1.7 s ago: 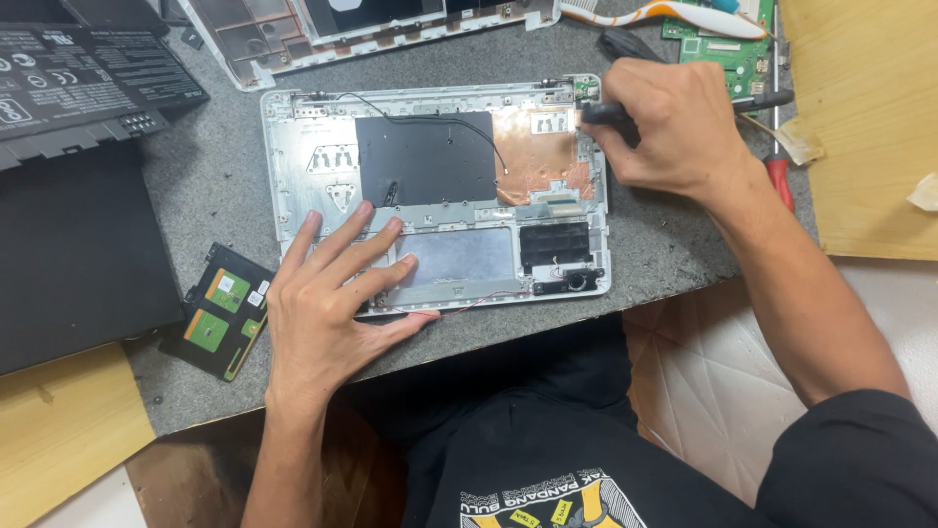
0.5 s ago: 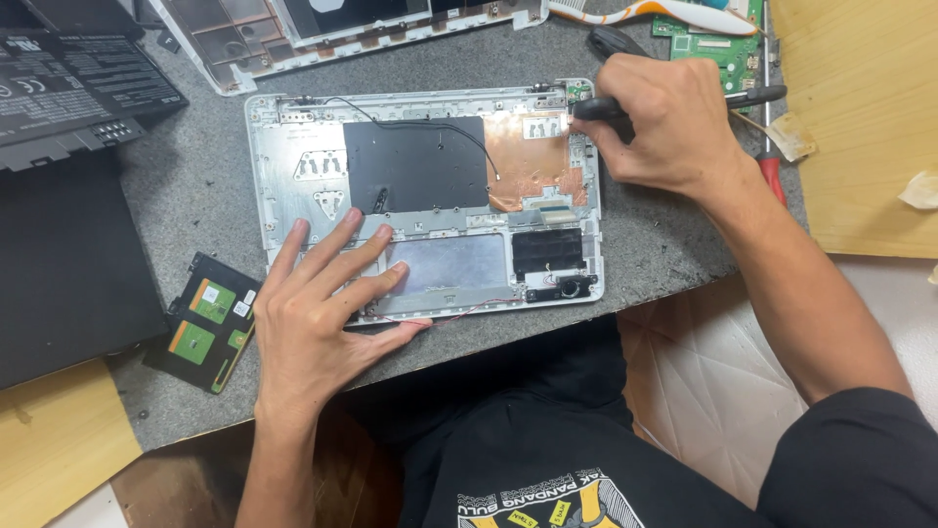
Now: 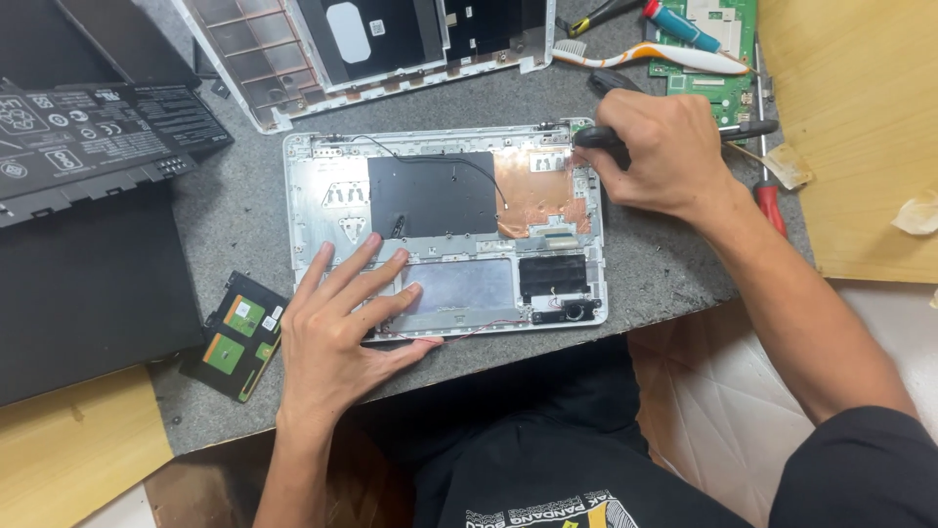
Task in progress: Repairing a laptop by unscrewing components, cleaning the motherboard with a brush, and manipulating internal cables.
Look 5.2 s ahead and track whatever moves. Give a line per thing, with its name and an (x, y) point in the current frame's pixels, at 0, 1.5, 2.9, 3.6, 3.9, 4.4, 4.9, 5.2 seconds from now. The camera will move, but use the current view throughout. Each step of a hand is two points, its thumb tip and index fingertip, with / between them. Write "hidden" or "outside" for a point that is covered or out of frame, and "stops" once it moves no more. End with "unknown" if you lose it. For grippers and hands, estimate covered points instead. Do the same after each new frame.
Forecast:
black-handled scissors: (668, 135) (665, 151) (688, 136) (686, 136) (679, 136) stops
right hand: (580, 146)/(625, 141) (586, 155)/(614, 153) (599, 151)/(627, 139) (595, 149)/(633, 139) stops

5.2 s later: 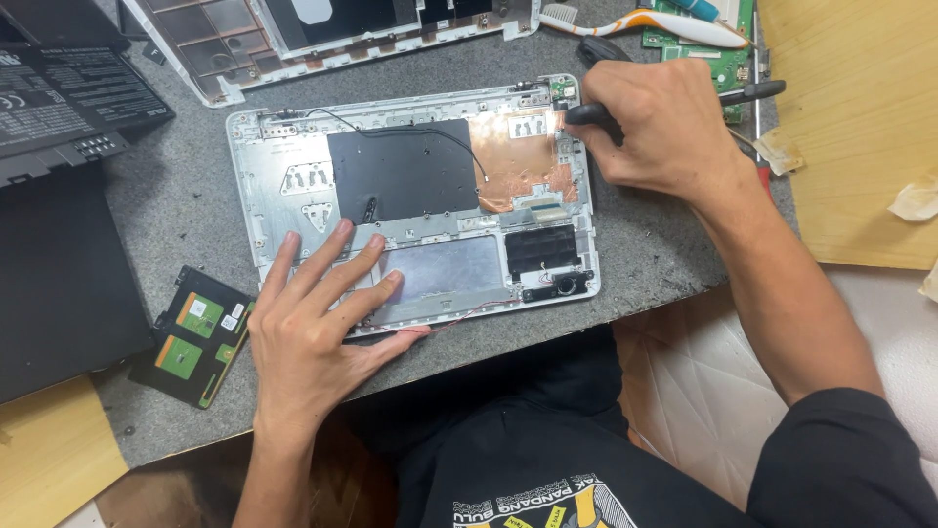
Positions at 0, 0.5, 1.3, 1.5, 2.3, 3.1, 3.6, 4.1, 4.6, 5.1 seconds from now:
black-handled scissors: (668, 106) (679, 99) (660, 113) (660, 113) (665, 112) (661, 106) (658, 108) (651, 115) (654, 107) (687, 104)
left hand: (429, 320)/(396, 283) (430, 323)/(394, 285) (430, 322)/(394, 284) (431, 322)/(395, 284) (430, 322)/(394, 285) (429, 322)/(395, 284) (428, 324)/(393, 285) (439, 333)/(396, 268) (477, 234)/(482, 203) (489, 211)/(479, 205)
right hand: (578, 123)/(609, 114) (573, 117)/(618, 106) (567, 120)/(614, 117) (567, 123)/(611, 118) (571, 122)/(612, 119) (568, 115)/(616, 112) (571, 101)/(608, 105) (593, 94)/(596, 83) (588, 101)/(587, 78) (615, 84)/(629, 74)

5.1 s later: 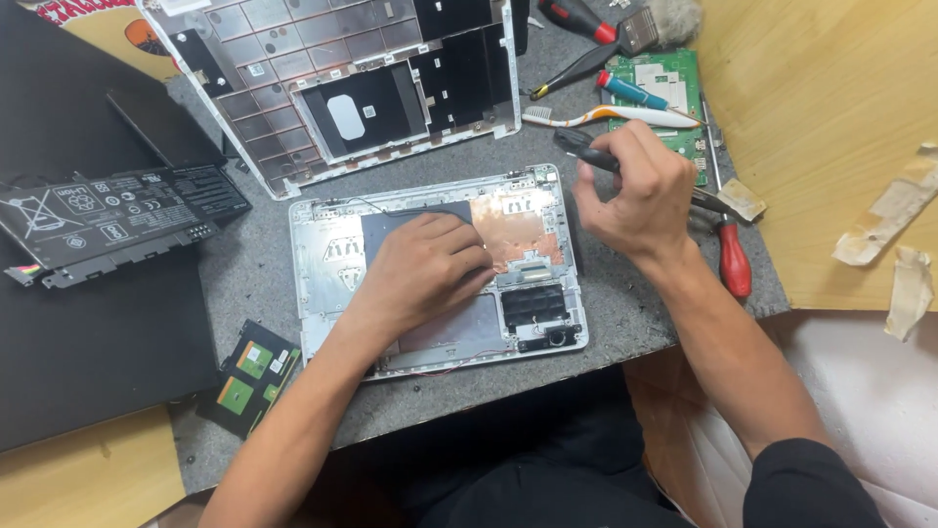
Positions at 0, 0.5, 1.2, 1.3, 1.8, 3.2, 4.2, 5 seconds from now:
black-handled scissors: (645, 179) (640, 206) (628, 226) (627, 230) (629, 224) (624, 231) stops
left hand: (487, 272)/(479, 267) (489, 274)/(476, 269) (492, 277)/(483, 247) (490, 276)/(483, 226) stops
right hand: (584, 167)/(594, 159) (572, 212)/(574, 203) (561, 213)/(576, 206) (561, 215)/(576, 208) (561, 213)/(575, 207) (563, 216)/(576, 212) stops

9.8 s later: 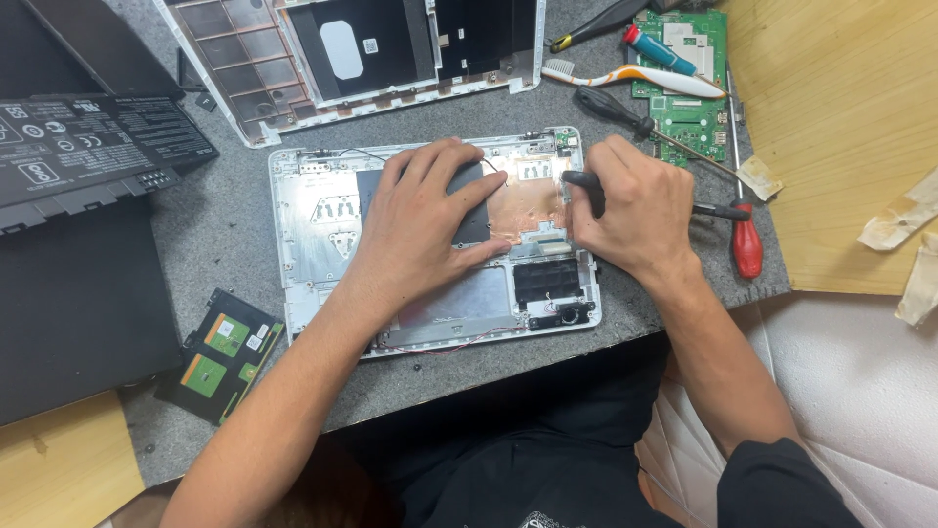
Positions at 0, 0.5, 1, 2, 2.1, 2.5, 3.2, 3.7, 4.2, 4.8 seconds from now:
black-handled scissors: (648, 198) (650, 198) (650, 199) (665, 179) (661, 181) (661, 191) (664, 193) (661, 193) (662, 197) (663, 201)

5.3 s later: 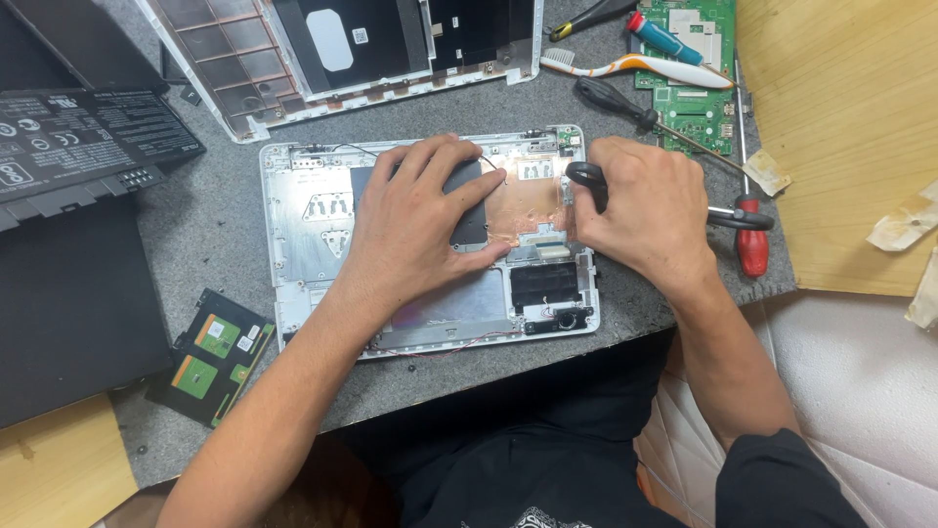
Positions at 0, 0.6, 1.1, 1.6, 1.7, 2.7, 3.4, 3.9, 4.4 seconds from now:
black-handled scissors: (663, 199) (665, 195) (661, 197) (663, 197) (663, 192) (621, 216) (597, 213) (679, 184) (773, 184)
left hand: (504, 249)/(497, 180) (505, 248)/(497, 181) (505, 247)/(496, 180) (504, 246)/(496, 180) (504, 246)/(496, 180) (524, 225)/(524, 210) (524, 238)/(532, 240) (475, 204)/(483, 214) (507, 219)/(482, 223)
right hand: (583, 187)/(599, 187) (591, 178)/(603, 182) (583, 182)/(597, 183) (583, 180)/(595, 184) (584, 182)/(597, 184) (572, 222)/(572, 219) (558, 250)/(538, 236) (615, 162)/(618, 166) (741, 161)/(743, 155)

